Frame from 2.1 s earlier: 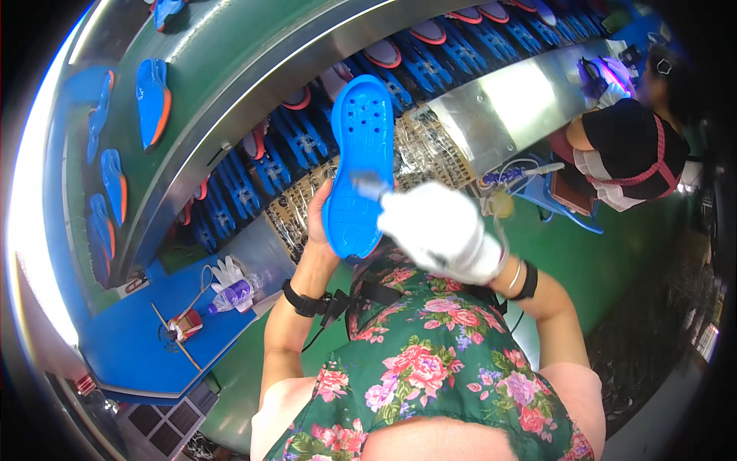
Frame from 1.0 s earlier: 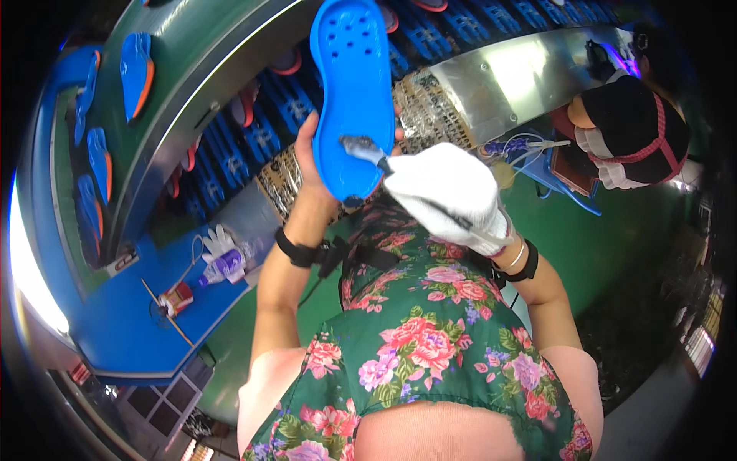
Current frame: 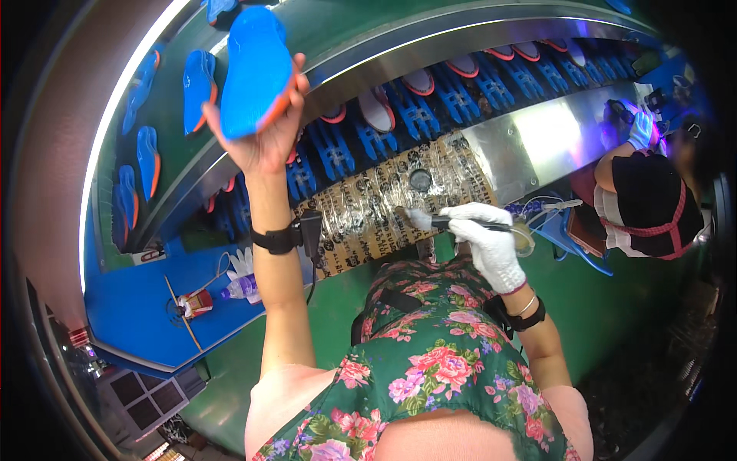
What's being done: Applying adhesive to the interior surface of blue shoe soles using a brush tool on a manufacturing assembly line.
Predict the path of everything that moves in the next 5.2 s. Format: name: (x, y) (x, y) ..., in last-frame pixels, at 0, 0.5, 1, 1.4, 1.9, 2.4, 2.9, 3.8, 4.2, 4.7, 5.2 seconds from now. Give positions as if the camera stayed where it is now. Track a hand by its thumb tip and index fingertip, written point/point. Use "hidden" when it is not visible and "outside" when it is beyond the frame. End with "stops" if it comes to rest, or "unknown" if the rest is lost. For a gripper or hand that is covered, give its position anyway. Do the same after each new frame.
blue shoe sole with orange trim: (256, 74) (249, 50) (239, 63) stops
blue shoe sole with orange trim: hidden outside outside outside (316, 36) (346, 101) (403, 173) (408, 190) (393, 184) (378, 171) (371, 186)
black-handled glue brush with tube: (454, 222) (434, 230) (441, 228) (447, 222) (462, 215) (481, 192) (446, 188) (430, 159) (416, 169) (406, 223) (417, 218)
left hand: (198, 107)/(278, 52) (223, 77)/(262, 39) (251, 83)/(299, 64) outside (274, 72)/(264, 92) (345, 138)/(352, 117) (345, 179)/(397, 151) (353, 184)/(403, 155) (339, 178)/(389, 147) (334, 186)/(386, 172) (304, 183)/(391, 173)
right hand: (454, 226)/(450, 212) (428, 233)/(424, 225) (435, 231)/(432, 221) (443, 224)/(440, 215) (463, 218)/(460, 207) (490, 199)/(486, 183) (450, 201)/(450, 181) (435, 205)/(429, 183) (429, 200)/(422, 180) (412, 245)/(402, 232) (424, 240)/(417, 225)

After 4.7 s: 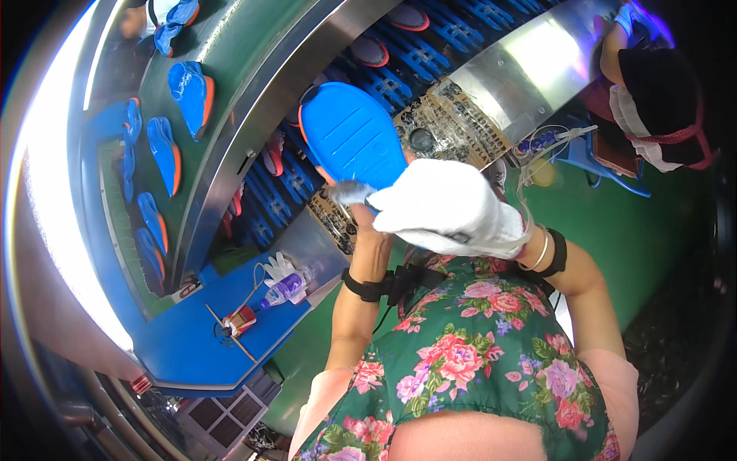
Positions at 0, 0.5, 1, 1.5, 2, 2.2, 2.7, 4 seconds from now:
blue shoe sole with orange trim: (359, 150) (349, 172) (339, 166) (352, 162) (396, 167) (388, 168) (407, 179) (393, 168)
black-handled glue brush with tube: (386, 205) (400, 194) (403, 230) (413, 259) (416, 234) (419, 242) (448, 177) (403, 146)
left hand: (325, 178)/(374, 146) (289, 188)/(371, 148) (292, 178)/(357, 141) (289, 159)/(368, 127) (333, 130)/(420, 145) (334, 136)/(407, 147) (389, 176)/(417, 170) (370, 183)/(407, 154)
right hand: (400, 226)/(381, 216) (415, 215)/(401, 203) (408, 251)/(397, 247) (429, 271)/(410, 268) (429, 251)/(416, 250) (432, 251)/(422, 246) (446, 184)/(440, 175) (423, 176)/(407, 159)

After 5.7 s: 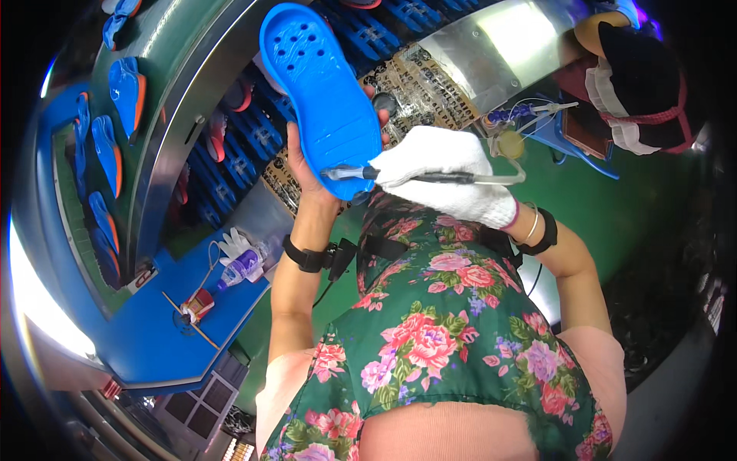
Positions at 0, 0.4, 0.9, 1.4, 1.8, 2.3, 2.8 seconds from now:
blue shoe sole with orange trim: (324, 104) (359, 106) (384, 115) (369, 103) (363, 106) (354, 102) (287, 89)
black-handled glue brush with tube: (389, 175) (391, 183) (388, 192) (381, 217) (400, 162) (396, 143) (425, 162)
left hand: (278, 120)/(353, 86) (300, 113)/(371, 96) (324, 110)/(385, 112) (311, 104)/(373, 98) (319, 105)/(373, 95) (316, 107)/(369, 93) (232, 116)/(306, 62)
right hand: (396, 194)/(386, 186) (400, 203)/(392, 196) (404, 219)/(393, 214) (395, 223)/(387, 216) (406, 173)/(403, 166) (402, 164)/(387, 159) (435, 168)/(425, 157)

